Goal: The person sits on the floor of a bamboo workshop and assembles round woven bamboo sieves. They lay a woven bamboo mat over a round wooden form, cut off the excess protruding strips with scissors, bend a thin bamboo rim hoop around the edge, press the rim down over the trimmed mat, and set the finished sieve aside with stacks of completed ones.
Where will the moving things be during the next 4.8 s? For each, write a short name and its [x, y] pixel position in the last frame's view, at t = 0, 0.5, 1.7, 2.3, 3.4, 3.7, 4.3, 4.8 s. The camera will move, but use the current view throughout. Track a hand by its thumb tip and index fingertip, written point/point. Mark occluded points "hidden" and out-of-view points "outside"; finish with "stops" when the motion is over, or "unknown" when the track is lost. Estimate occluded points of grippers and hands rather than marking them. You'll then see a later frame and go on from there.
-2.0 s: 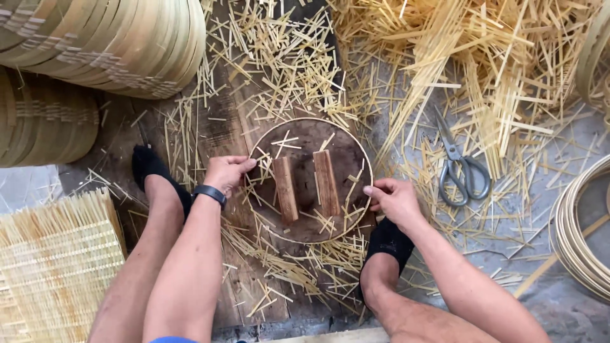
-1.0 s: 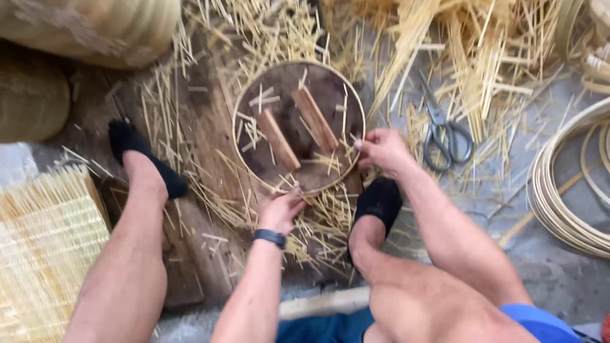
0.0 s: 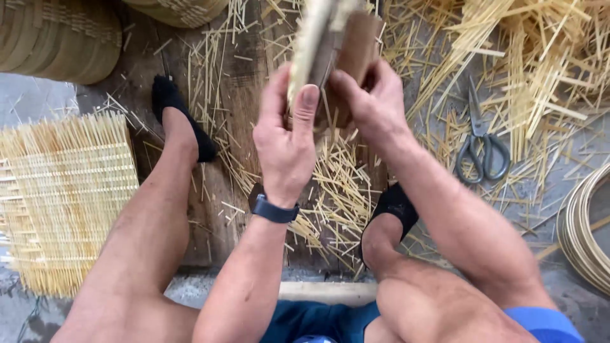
round woven bamboo sieve: [313, 52] [361, 58] [324, 90] hidden hidden hidden hidden hidden
dark round wooden form with two cleats: [338, 57] [372, 89] hidden [319, 87] [319, 87] [319, 87] [319, 87] hidden
woven bamboo mat: [65, 202] [65, 202] [65, 202] [65, 202] [65, 202] [65, 202] [35, 212] [344, 99]
left hand: [307, 100]/[288, 84] [324, 95]/[311, 56] [251, 143]/[253, 116] outside outside unknown
right hand: [334, 80]/[348, 72] [379, 111]/[370, 93] [378, 179]/[372, 173] [378, 178]/[372, 172] [377, 177]/[372, 172] [379, 179]/[373, 174] [378, 176]/[373, 171] [465, 124]/[424, 121]

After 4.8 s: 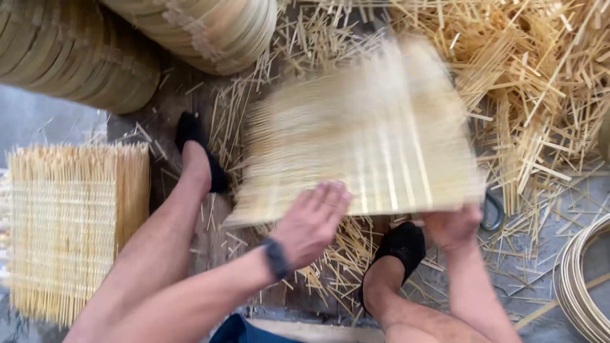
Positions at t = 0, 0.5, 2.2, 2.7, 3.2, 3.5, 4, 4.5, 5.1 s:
woven bamboo mat: [357, 143] [338, 140] [347, 129] [338, 120] [346, 139] stops
thin bamboo rim hoop: hidden hidden hidden outside [500, 113] [394, 235] [377, 279] [362, 155] [350, 179]
left hand: [317, 215]/[336, 187] [303, 161]/[269, 137] [320, 176]/[351, 152] [326, 185]/[348, 145] [340, 82]/[367, 58] [322, 176]/[336, 186] [316, 159]/[323, 208] [253, 127]/[270, 140] [262, 118]/[271, 135]
right hand: [460, 177]/[423, 169] [419, 168]/[419, 168] unknown

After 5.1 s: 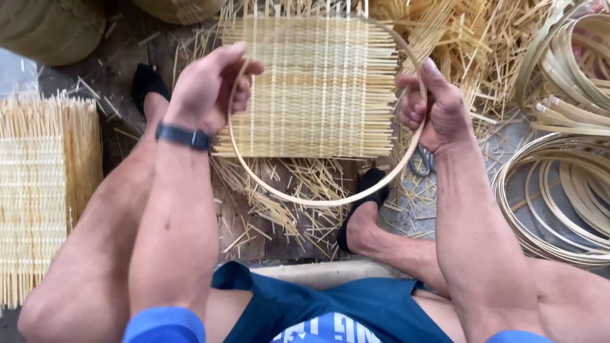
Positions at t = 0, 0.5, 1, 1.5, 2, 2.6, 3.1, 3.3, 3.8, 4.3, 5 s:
woven bamboo mat: [307, 86] [307, 86] [307, 86] [307, 86] [307, 86] [307, 86] [316, 73] [317, 75] [317, 80] [312, 86] [305, 92]
thin bamboo rim hoop: [326, 110] [323, 96] [316, 79] [313, 94] [312, 91] [310, 92] [317, 90] [317, 91] [316, 95] [312, 96] [305, 98]
left hand: [232, 44]/[244, 63] [229, 44]/[249, 70] [233, 73]/[237, 72] [251, 97]/[248, 84] [251, 96]/[247, 87] [249, 100]/[243, 92] [316, 25]/[314, 21] [313, 25]/[314, 26] [317, 27]/[315, 30] [312, 20]/[303, 33] [302, 24]/[290, 23]
right hand: [432, 62]/[412, 76] [433, 64]/[404, 88] [403, 70]/[391, 75] [375, 95]/[380, 86] [374, 92]/[378, 87] [373, 95]/[378, 91] [283, 153]/[281, 120] [288, 153]/[282, 125] [316, 88]/[310, 75] [330, 20]/[332, 26] [326, 10]/[329, 5]

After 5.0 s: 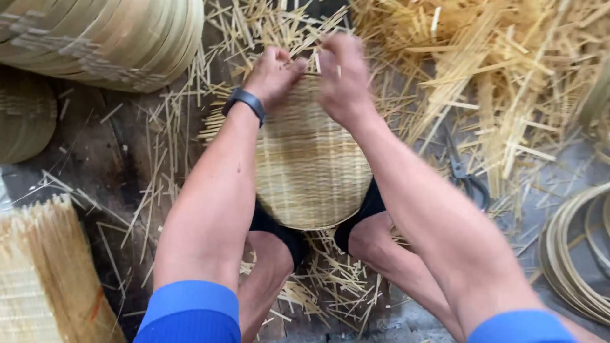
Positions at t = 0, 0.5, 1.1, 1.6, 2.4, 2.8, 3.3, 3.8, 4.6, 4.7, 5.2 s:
dark round wooden form with two cleats: hidden hidden hidden hidden [353, 166] [332, 180] [321, 171] [323, 177] [324, 176] stops
woven bamboo mat: [310, 151] [304, 155] [308, 153] [325, 144] [353, 166] [332, 180] [321, 171] [323, 177] [324, 178] stops
thin bamboo rim hoop: [311, 151] [308, 150] [308, 152] [325, 144] hidden hidden hidden hidden hidden hidden hidden
large grey scissors: [461, 176] [461, 176] [461, 176] [461, 176] [461, 176] [455, 169] [445, 177] [473, 168] [405, 187] [399, 178] [399, 148]
left hand: [299, 63]/[284, 60] [228, 113]/[233, 132] [226, 121]/[210, 125] [237, 157]/[227, 156] [233, 146]/[258, 143] [294, 149]/[246, 152] [350, 173]/[280, 146] [345, 196]/[302, 139] [356, 188]/[305, 140] stops
right hand: [326, 57]/[330, 49] [231, 95]/[260, 94] [418, 157]/[425, 135] [401, 180]/[403, 162] [464, 128]/[423, 132] [444, 173]/[451, 166] [443, 207]/[457, 194] [452, 189]/[451, 190] [402, 206]/[422, 191] [400, 192]/[420, 184] [407, 154]/[425, 153]

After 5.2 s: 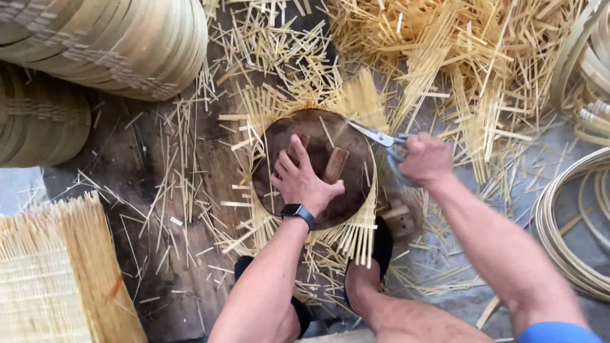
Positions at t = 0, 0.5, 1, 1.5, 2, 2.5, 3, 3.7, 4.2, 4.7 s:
dark round wooden form with two cleats: [313, 169] [313, 171] [312, 174] [314, 174] [314, 174] [305, 172] [305, 169] [299, 170] [301, 167] [305, 168]
woven bamboo mat: [313, 171] [311, 172] [310, 175] [312, 175] [312, 173] [303, 172] [303, 169] [299, 170] [301, 167] [305, 168]
large grey scissors: [389, 143] [389, 138] [383, 138] [376, 134] [363, 133] [373, 139] [373, 135] [370, 131] [361, 125] [376, 133]
left hand: [340, 183]/[291, 134] [330, 200]/[308, 133] [315, 210]/[322, 140] [350, 188]/[285, 156] [329, 209]/[294, 151] [316, 207]/[301, 145] [336, 190]/[307, 139] [308, 208]/[322, 159] [338, 187]/[320, 173] [334, 201]/[321, 186]
right hand: [395, 148]/[414, 146] [402, 144]/[415, 140] [394, 147]/[408, 136] [383, 143]/[401, 124] [381, 134]/[396, 122] [394, 147]/[396, 144] [393, 143]/[400, 139] [387, 130]/[393, 131] [385, 129]/[386, 119] [396, 128]/[402, 135]

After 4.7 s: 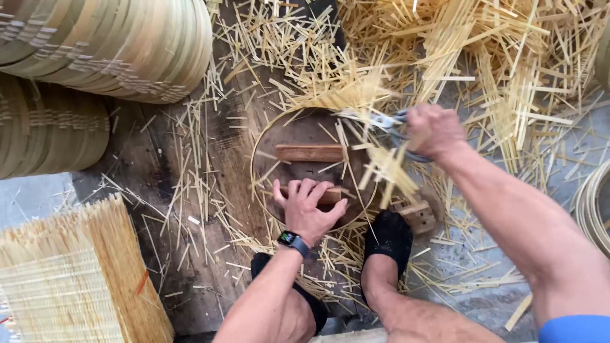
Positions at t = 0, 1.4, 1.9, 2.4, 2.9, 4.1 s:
dark round wooden form with two cleats: [315, 169] [311, 179] [311, 182] [312, 183] [315, 185] [319, 182]
woven bamboo mat: [315, 169] [311, 179] [311, 182] [312, 183] [315, 185] [319, 182]
large grey scissors: [391, 123] [379, 129] [376, 117] [478, 198] [463, 94] [456, 138]
left hand: [346, 200]/[331, 186] [317, 209]/[302, 208] [314, 209]/[300, 210] [314, 208]/[303, 207] [308, 175]/[305, 175] [269, 140]/[261, 147]
right hand: [412, 117]/[419, 123] [406, 131]/[405, 124] [393, 121]/[399, 114] [451, 189]/[459, 187] [448, 109]/[478, 118] [374, 191]/[391, 178]

